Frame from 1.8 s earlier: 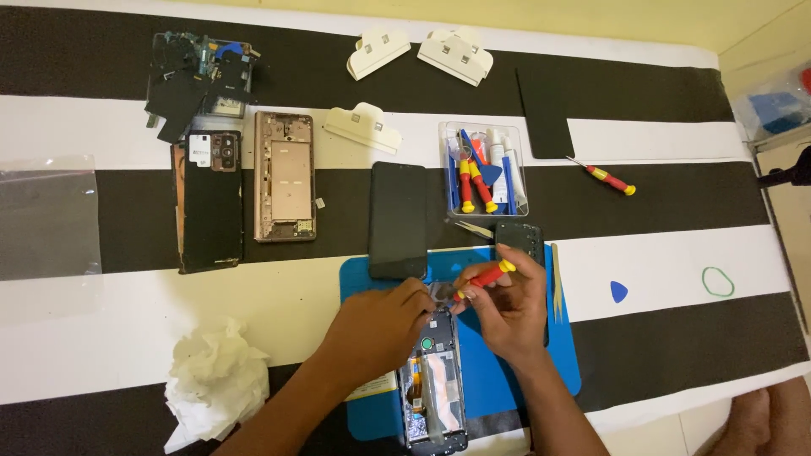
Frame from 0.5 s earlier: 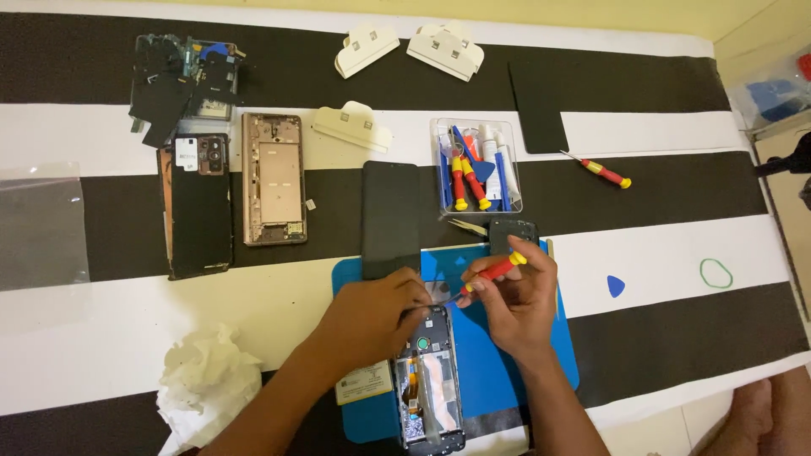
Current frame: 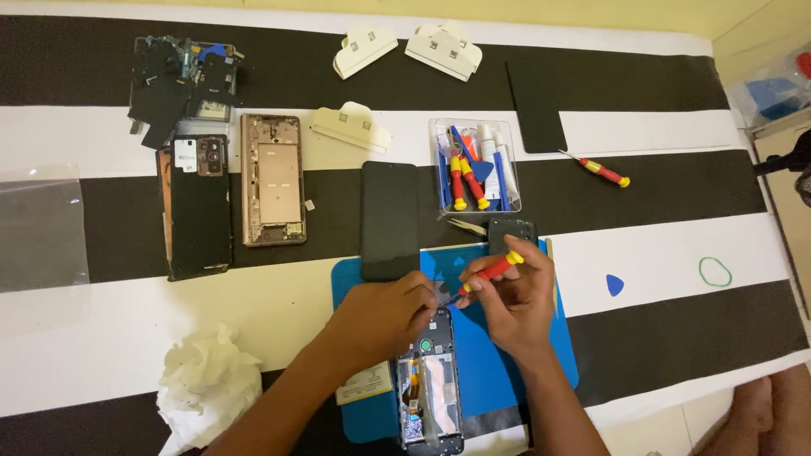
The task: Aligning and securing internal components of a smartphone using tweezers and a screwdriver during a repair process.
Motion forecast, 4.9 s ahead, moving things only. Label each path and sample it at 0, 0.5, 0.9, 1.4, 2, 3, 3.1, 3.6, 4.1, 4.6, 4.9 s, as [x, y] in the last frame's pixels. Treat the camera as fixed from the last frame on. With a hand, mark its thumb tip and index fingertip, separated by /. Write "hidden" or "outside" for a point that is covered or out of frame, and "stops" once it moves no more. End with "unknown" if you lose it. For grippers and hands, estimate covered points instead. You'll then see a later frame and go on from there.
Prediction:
red and yellow screwdriver: [488, 272] [491, 270] [503, 284] [503, 284] [488, 296] [496, 276] [498, 273] [476, 264] [472, 264] [476, 263] [566, 243]
thin black strip with blue tip: [446, 303] hidden hidden hidden hidden hidden hidden [437, 286] [433, 287] [436, 284] [452, 302]
left hand: [433, 312]/[428, 310] [431, 313]/[425, 309] [430, 293]/[426, 301] [424, 291]/[423, 304] [417, 290]/[420, 303] [429, 290]/[432, 289] [425, 287]/[431, 285] [412, 285]/[422, 281] [412, 287]/[422, 283] [412, 287]/[423, 280] [418, 292]/[429, 286]
right hand: [475, 278]/[507, 237] [478, 277]/[512, 235] [487, 284]/[541, 254] [484, 287]/[537, 260] [467, 303]/[531, 277] [484, 284]/[538, 241] [485, 281]/[535, 238] [465, 277]/[499, 225] [460, 279]/[493, 226] [464, 277]/[498, 225] [555, 254]/[607, 215]

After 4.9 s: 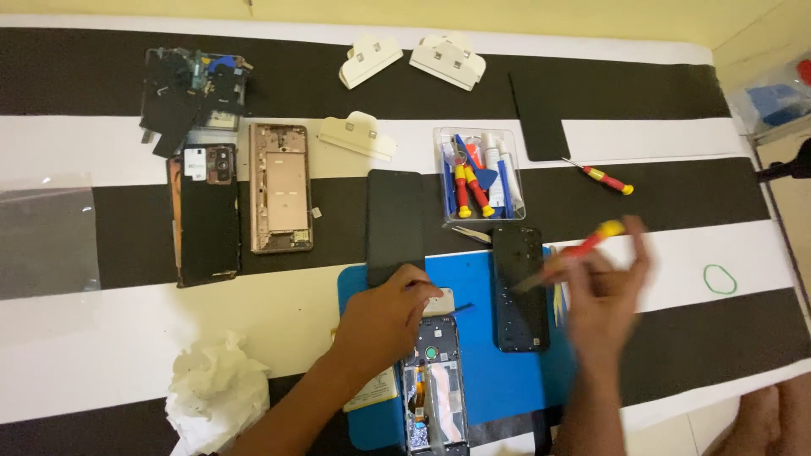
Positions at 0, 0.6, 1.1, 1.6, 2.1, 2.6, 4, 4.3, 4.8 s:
straight metal tweezers: [559, 296] hidden hidden [570, 281] [472, 277] [451, 274] [484, 284] [483, 284] [477, 281]
right hand: [561, 262]/[613, 223] [546, 280]/[555, 268] [552, 287]/[557, 278] [567, 293]/[567, 287] [471, 282]/[459, 281] [452, 283]/[441, 287] [480, 289]/[479, 290] [475, 286]/[476, 289] [469, 285]/[470, 288]

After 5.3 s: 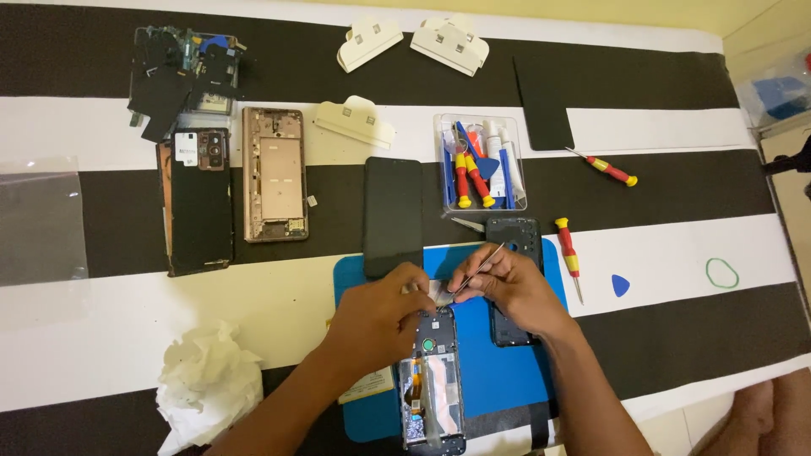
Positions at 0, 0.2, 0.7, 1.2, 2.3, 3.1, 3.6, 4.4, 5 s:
red and yellow screwdriver: [570, 257] [570, 257] [570, 257] [570, 257] [570, 257] [570, 257] [570, 257] [578, 239] [474, 272]
straight metal tweezers: [476, 271] [478, 270] [479, 270] [481, 270] [595, 258] [628, 287] [483, 285] [464, 262] [464, 262]
left hand: [422, 306]/[434, 312] [422, 309]/[434, 309] [427, 309]/[438, 305] [423, 338]/[437, 311] [419, 344]/[442, 310] [424, 329]/[436, 306] [425, 330]/[430, 306] [425, 327]/[432, 305] [418, 331]/[433, 315]
right hand: [469, 277]/[467, 277] [469, 277]/[469, 276] [469, 277]/[468, 276] [471, 278]/[468, 276] [580, 261]/[579, 246] [609, 288]/[610, 267] [473, 295]/[480, 276] [564, 252]/[612, 199] [469, 295]/[498, 249]

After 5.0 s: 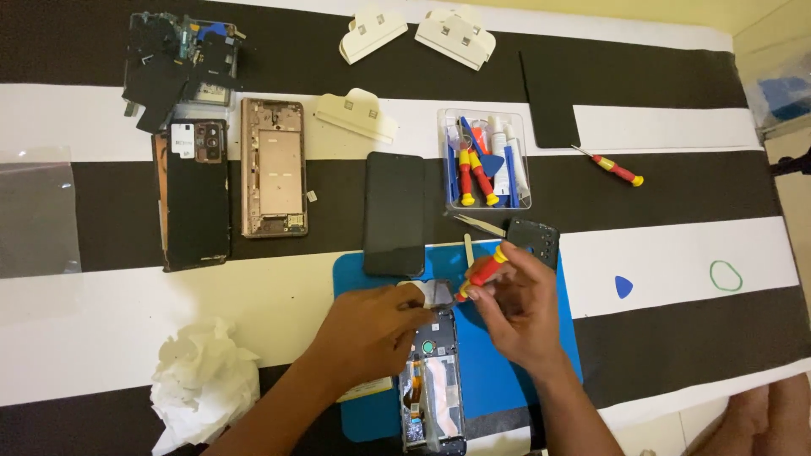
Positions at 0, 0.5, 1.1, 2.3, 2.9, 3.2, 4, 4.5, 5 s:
red and yellow screwdriver: [480, 275] [477, 276] [483, 264] [465, 312] [469, 313] [461, 308] [466, 310] stops
right hand: [473, 295]/[504, 250] [470, 297]/[499, 252] [473, 274]/[503, 228] [471, 321]/[475, 298] [471, 312]/[475, 306] [461, 323]/[471, 292] [475, 318]/[476, 294] [461, 330]/[481, 303] [475, 316]/[475, 304]

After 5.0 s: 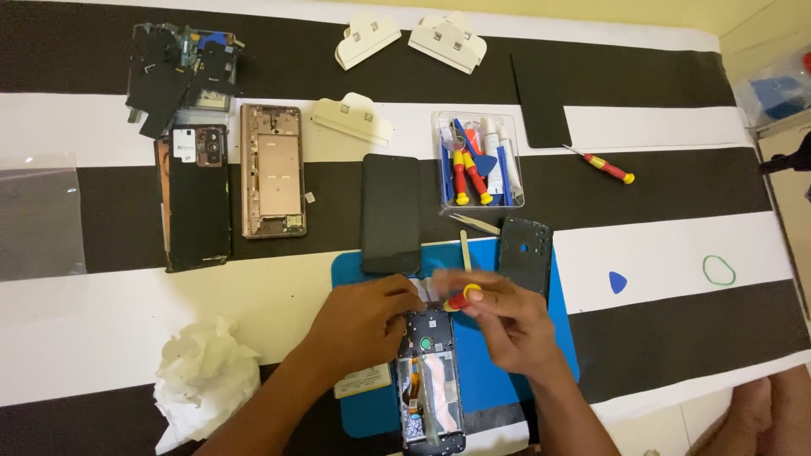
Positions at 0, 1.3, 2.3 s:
red and yellow screwdriver: [457, 300] [472, 288] [465, 294]
left hand: [407, 314]/[420, 306] [414, 321]/[417, 307] [429, 317]/[416, 299]
right hand: [469, 309]/[468, 297] [455, 301]/[496, 262] [457, 314]/[471, 287]

